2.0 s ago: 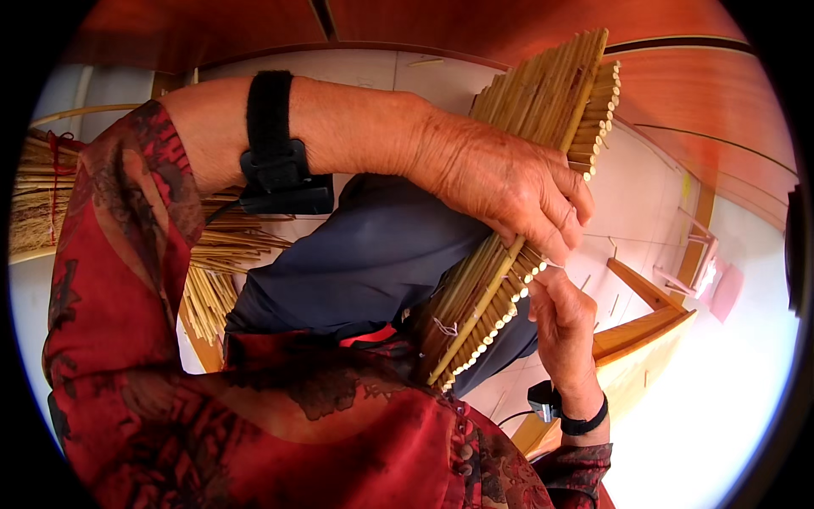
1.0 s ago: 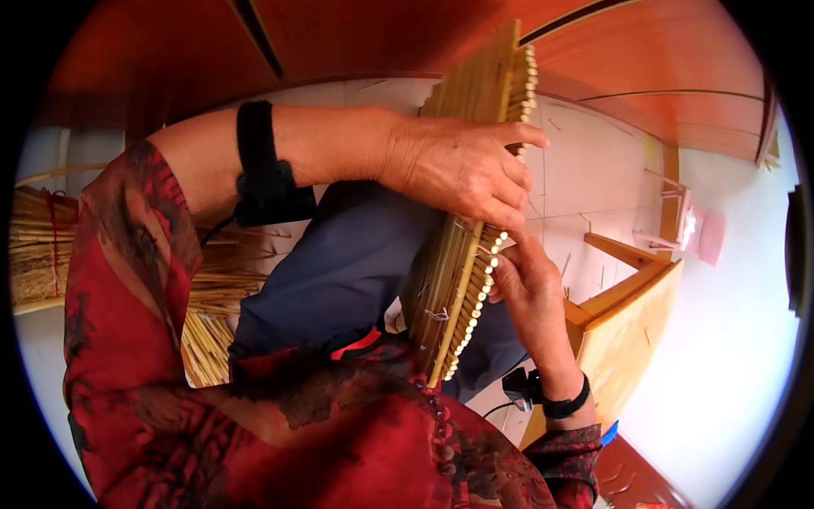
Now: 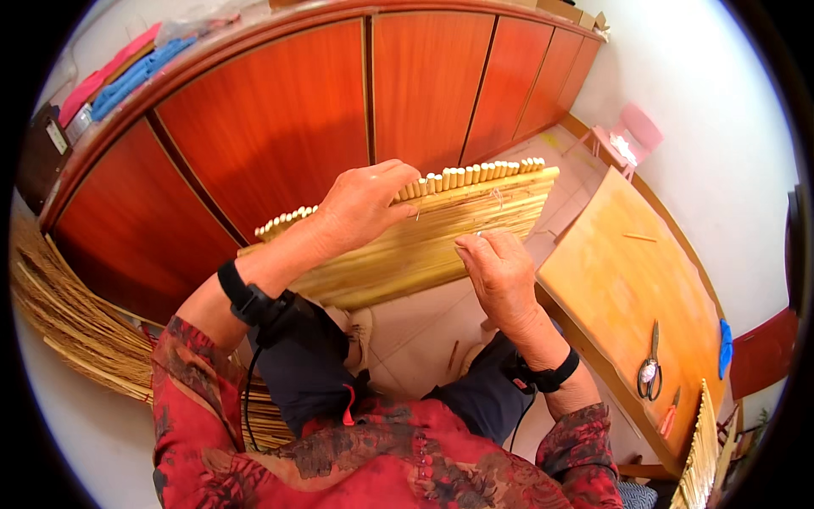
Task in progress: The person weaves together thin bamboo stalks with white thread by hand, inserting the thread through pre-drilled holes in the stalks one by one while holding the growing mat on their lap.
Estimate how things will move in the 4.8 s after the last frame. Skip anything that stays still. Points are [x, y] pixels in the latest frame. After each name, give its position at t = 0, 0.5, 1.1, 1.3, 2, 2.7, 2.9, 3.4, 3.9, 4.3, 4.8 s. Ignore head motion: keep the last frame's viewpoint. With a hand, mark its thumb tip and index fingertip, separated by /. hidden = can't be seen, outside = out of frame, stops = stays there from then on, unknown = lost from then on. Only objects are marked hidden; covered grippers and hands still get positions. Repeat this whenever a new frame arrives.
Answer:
bamboo stalk mat: [407, 248] [400, 258] [399, 252] [399, 245] [413, 235] [423, 230] [413, 245] [419, 289] [410, 289] [413, 283] [414, 282]
sewing needle: [417, 215] [403, 226] [401, 226] [389, 219] [384, 217] [414, 262] [420, 272] [433, 292] [433, 299] [432, 304] [432, 312]
white thread: hidden hidden hidden hidden hidden hidden [433, 219] [434, 294] [434, 298] stops
left hand: [409, 208]/[413, 179] [392, 220]/[392, 187] [389, 221]/[388, 186] [380, 215]/[377, 180] [381, 212]/[381, 179] [398, 208]/[408, 177] [401, 232]/[415, 213] [410, 282]/[422, 279] [397, 297]/[414, 294] stops
right hand: [463, 250]/[465, 243] [442, 242]/[437, 228] [433, 238]/[424, 219] [442, 237]/[434, 219] [451, 231]/[446, 222] [519, 232]/[523, 222] [549, 269]/[552, 259] [441, 294]/[439, 290] [421, 308]/[419, 312] [419, 308]/[426, 308] [439, 316]/[449, 317]

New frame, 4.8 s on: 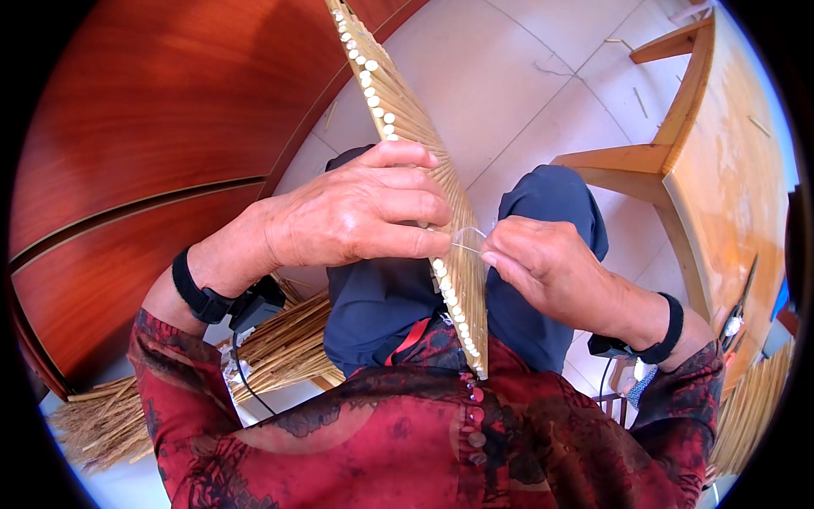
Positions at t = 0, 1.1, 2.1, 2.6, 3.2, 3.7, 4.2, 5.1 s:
bamboo stalk mat: [430, 204] [420, 204] [424, 187] [423, 184] [418, 182] [417, 184] [418, 182] [417, 177]
sewing needle: [473, 251] [455, 243] [425, 243] [420, 244] [425, 243] [421, 245] [423, 242] [494, 225]
white thread: [473, 233] hidden [421, 244] [417, 246] [421, 244] [418, 247] [421, 244] hidden
left hand: [412, 249]/[436, 244] [416, 247]/[442, 251] [388, 214]/[407, 196] [393, 221]/[414, 193] [399, 226]/[413, 193] [398, 226]/[410, 198] [399, 227]/[421, 194] [432, 193]/[466, 177]
right hand: [486, 261]/[503, 258] [459, 252]/[473, 246] [457, 257]/[440, 238] [455, 256]/[429, 239] [466, 252]/[442, 242] [464, 254]/[433, 240] [463, 251]/[437, 240] [520, 233]/[481, 216]

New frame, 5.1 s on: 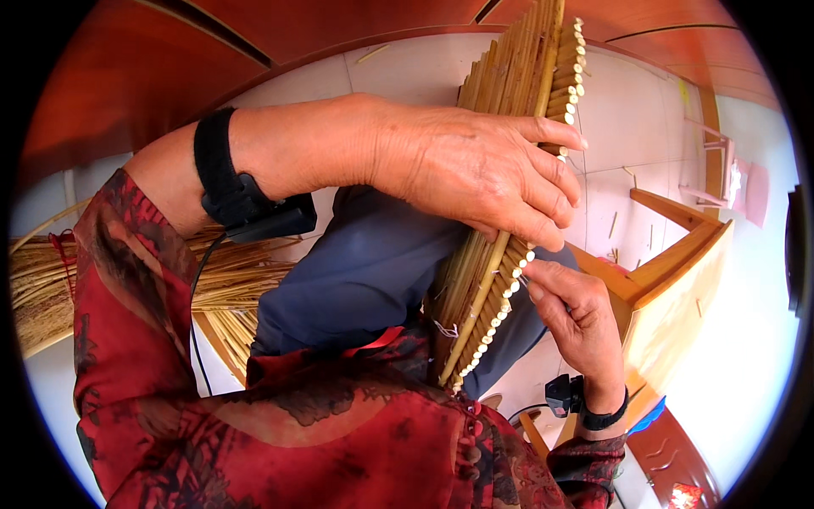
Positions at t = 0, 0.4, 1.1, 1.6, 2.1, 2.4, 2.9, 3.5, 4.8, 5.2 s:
left hand: [512, 232]/[552, 243] [519, 234]/[533, 231] [523, 229]/[546, 235] [524, 233]/[532, 228] [512, 238]/[530, 228] [514, 237]/[531, 231] stops
right hand: [537, 295]/[520, 267] [539, 285]/[532, 269] [545, 295]/[535, 272] [548, 294]/[537, 274] [547, 286]/[540, 275] [546, 285]/[540, 272] [541, 281]/[537, 272] [539, 279]/[537, 274] [548, 286]/[537, 273] [547, 283]/[536, 271]

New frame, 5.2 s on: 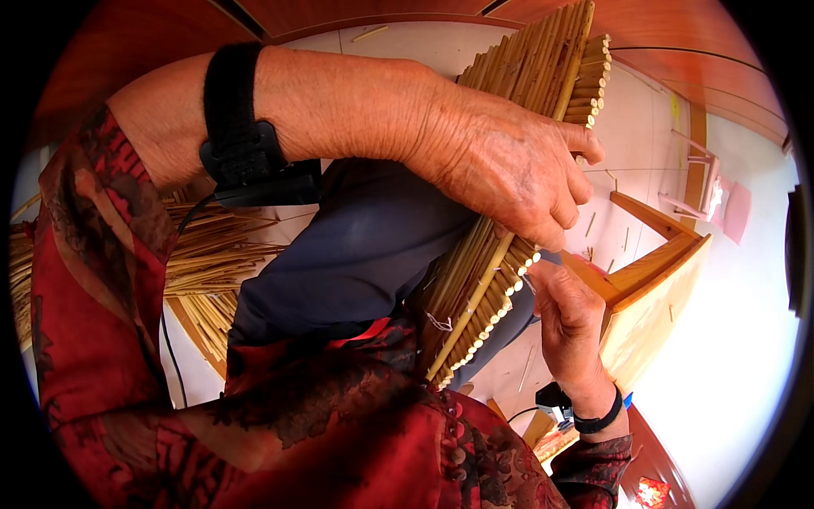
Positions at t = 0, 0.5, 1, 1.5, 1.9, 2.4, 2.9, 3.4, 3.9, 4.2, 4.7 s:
bamboo stalk mat: [506, 210] [508, 210] [507, 209] [509, 211] [502, 208] [507, 215] [578, 197] [669, 257] [576, 206] [560, 160] [539, 137]
sewing needle: [528, 282] [528, 281] [498, 239] [492, 239] [482, 235] [477, 224] [607, 214] [640, 208] [694, 198] [722, 222] [749, 249]
left hand: [522, 232]/[536, 234] [522, 230]/[538, 234] [523, 229]/[529, 227] [527, 227]/[534, 224] [528, 226]/[526, 221] [526, 216]/[528, 211] [603, 184]/[642, 163] [753, 202]/[759, 130] [651, 113]/[629, 50] [623, 55]/[608, 7] [615, 49]/[597, 6]
right hand: [537, 283]/[528, 270] [539, 283]/[530, 273] [533, 279]/[525, 274] [534, 276]/[536, 266] [527, 278]/[526, 256] [533, 279]/[537, 249] [596, 335]/[616, 333] [655, 292]/[675, 303] [681, 202]/[720, 213] [663, 157]/[696, 147] [758, 264]/[748, 257]

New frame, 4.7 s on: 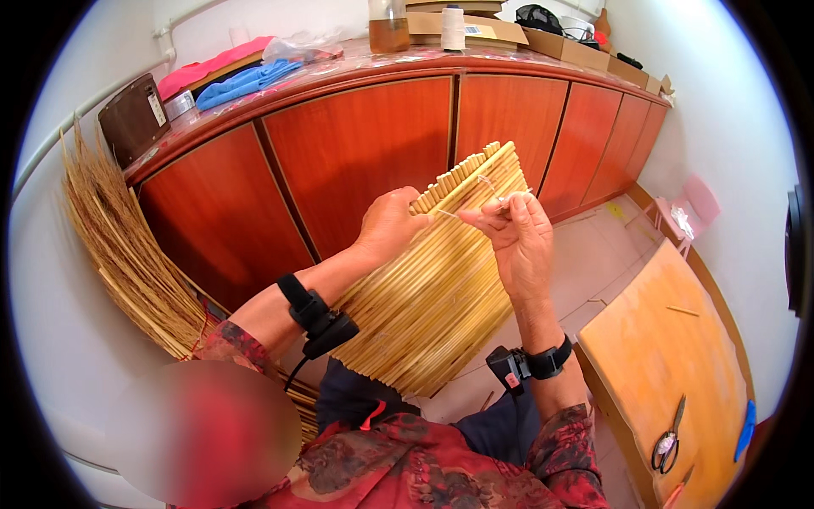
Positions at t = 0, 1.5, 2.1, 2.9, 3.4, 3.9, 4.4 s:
bamboo stalk mat: [432, 280] [487, 306] [503, 305] [496, 307] [488, 301] [492, 280] [462, 281]
sewing needle: [499, 204] [517, 310] hidden hidden [603, 392] [542, 362] [461, 308]
white thread: [449, 214] [509, 296] [520, 303] [526, 308] [542, 337] [493, 321] [446, 308]
left hand: [427, 220]/[417, 210] [485, 288]/[489, 268] [501, 288]/[507, 266] [500, 287]/[506, 263] [466, 278]/[466, 260] [445, 260]/[448, 244] [420, 276]/[421, 257]
right hand: [520, 196]/[504, 205] [518, 309]/[505, 313] [483, 318]/[476, 325] [495, 328]/[491, 329] [586, 384]/[580, 380] [548, 371]/[538, 360] [472, 319]/[471, 313]

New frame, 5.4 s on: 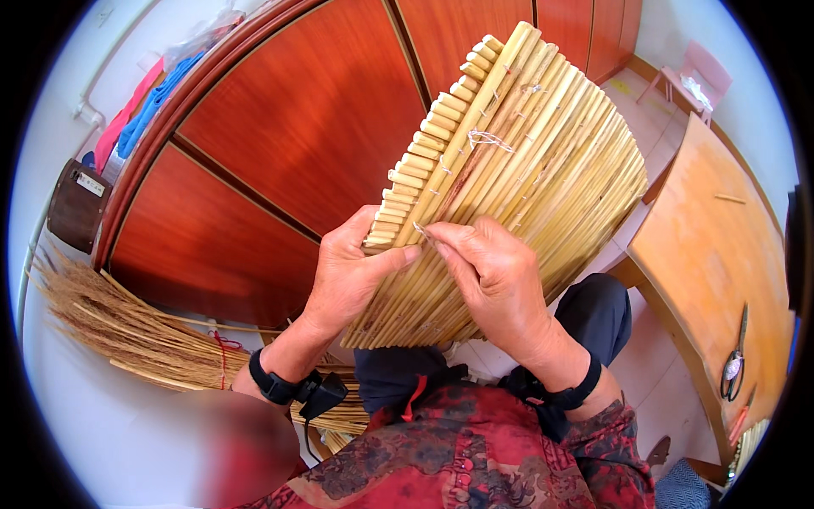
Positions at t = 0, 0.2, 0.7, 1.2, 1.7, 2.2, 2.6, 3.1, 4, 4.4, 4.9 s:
bamboo stalk mat: [496, 191] [497, 193] [507, 198] [508, 196] [520, 205] [526, 247] [541, 269] [520, 278] [509, 271] [515, 266] [517, 241]
sewing needle: [424, 233] [427, 240] [437, 246] [438, 247] [461, 255] [505, 274] [525, 307] hidden hidden hidden [554, 279]
white thread: [421, 232] [424, 237] [433, 245] [434, 247] [461, 265] [502, 296] [527, 321] [531, 355] [526, 344] [524, 339] [546, 325]
left hand: [416, 249]/[411, 217] [416, 254]/[413, 221] [425, 261]/[421, 229] [424, 264]/[420, 231] [440, 267]/[435, 235] [475, 275]/[474, 248] [496, 301]/[504, 282] [490, 317]/[502, 298] [500, 326]/[506, 306] [502, 307]/[510, 285] [490, 248]/[495, 223]
right hand: [443, 252]/[435, 233] [446, 263]/[438, 239] [451, 265]/[451, 244] [454, 270]/[453, 249] [472, 274]/[468, 256] [513, 294]/[506, 272] [535, 315]/[530, 302] [532, 333]/[530, 332] [539, 340]/[537, 332] [531, 325]/[529, 316] [556, 289]/[552, 285]

